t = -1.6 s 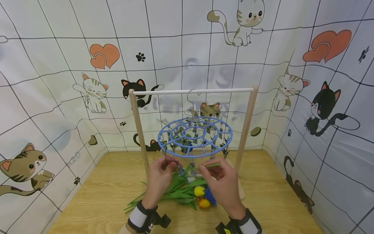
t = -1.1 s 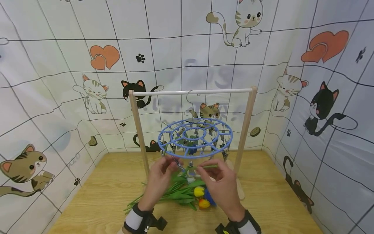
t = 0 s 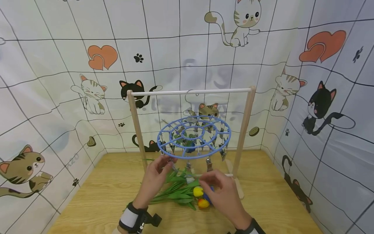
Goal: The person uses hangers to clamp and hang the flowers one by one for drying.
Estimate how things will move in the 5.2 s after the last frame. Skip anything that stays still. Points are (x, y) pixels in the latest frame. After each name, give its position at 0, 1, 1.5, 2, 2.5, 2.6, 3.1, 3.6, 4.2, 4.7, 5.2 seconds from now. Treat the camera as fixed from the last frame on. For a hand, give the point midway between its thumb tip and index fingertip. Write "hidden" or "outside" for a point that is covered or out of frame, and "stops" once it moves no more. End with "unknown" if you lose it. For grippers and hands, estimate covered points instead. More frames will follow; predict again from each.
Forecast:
small white tulip: (174, 170) (163, 168) stops
yellow tulip: (177, 192) (177, 192) (177, 192) (174, 192) (175, 190) (175, 189) (172, 186) (173, 183) (185, 187) (185, 180) (188, 175)
left hand: (176, 161) (165, 158) (164, 178) (171, 195) (170, 201) (169, 201) (170, 185) (173, 184) (193, 189) (187, 175) (190, 169)
right hand: (203, 181) (200, 190) (182, 198) (178, 199) (185, 191) (187, 189) (188, 190) (185, 187) (189, 183) (209, 172) (215, 170)

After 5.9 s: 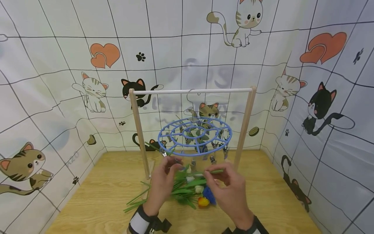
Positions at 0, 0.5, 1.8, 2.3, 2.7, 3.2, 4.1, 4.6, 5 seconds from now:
yellow tulip: (188, 173) (186, 173) (185, 169) (177, 169) (171, 156) (166, 152) stops
blue rose: (209, 194) (209, 194) (209, 194) (209, 194) (209, 194) (209, 194) (211, 193) (221, 185) (213, 185)
left hand: (184, 162) (179, 159) (181, 161) (177, 161) (173, 158) (165, 157) (167, 182) (175, 194) (183, 185)
right hand: (209, 173) (205, 172) (201, 171) (203, 179) (206, 188) (195, 193) (179, 199) (191, 184) (185, 184)

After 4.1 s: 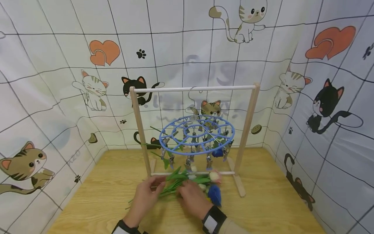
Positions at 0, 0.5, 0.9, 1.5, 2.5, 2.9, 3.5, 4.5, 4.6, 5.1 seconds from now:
blue rose: (214, 194) (225, 186) (217, 188) (202, 187) (178, 194) (174, 199) (175, 191) (168, 189) stops
left hand: (168, 181) (177, 194) (185, 184) (181, 178) (187, 178) (180, 169) (186, 161) (180, 162) stops
right hand: (181, 198) (193, 183) (187, 184) (191, 183) (205, 166) (213, 163) (215, 163) (212, 164) stops

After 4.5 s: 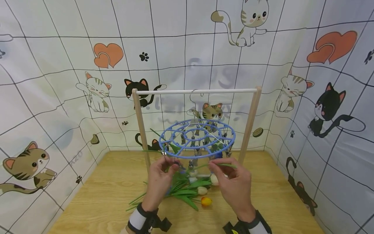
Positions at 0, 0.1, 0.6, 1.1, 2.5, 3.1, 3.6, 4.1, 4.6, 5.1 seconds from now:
blue rose: (169, 190) (169, 190) (169, 191) (170, 191) (171, 177) (169, 172) stops
left hand: (181, 164) (182, 164) (184, 165) (185, 164) (175, 160) (170, 155) (163, 159) (162, 187) (158, 189) (161, 183)
right hand: (213, 166) (213, 166) (213, 166) (210, 170) (204, 191) (205, 197) (204, 196) (195, 195) (184, 197) (181, 191)

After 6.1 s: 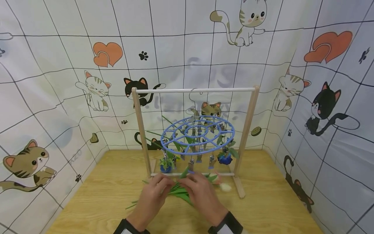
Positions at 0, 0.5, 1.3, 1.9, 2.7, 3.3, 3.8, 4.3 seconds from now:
white tulip: (196, 181) (213, 180) (214, 171) (205, 176) (193, 170) (188, 171) (185, 171) (184, 171)
left hand: (175, 187) (172, 174) (180, 161) (180, 162) (185, 162) (177, 163) (177, 163) (181, 162)
right hand: (183, 185) (207, 180) (212, 169) (206, 172) (197, 168) (195, 169) stops

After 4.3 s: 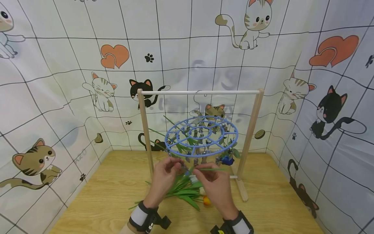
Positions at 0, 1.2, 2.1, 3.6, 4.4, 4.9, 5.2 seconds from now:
white tulip: (188, 172) (173, 170) (172, 168) (172, 168) (172, 168) (172, 168) hidden
cream white rose: hidden (217, 178) (217, 178) (220, 186) (243, 194) hidden hidden
left hand: (184, 163) (174, 157) (168, 194) (180, 195) (189, 193) (195, 171) (196, 165)
right hand: (196, 170) (204, 187) (208, 190) (184, 194) (206, 182) (214, 175) (215, 175)

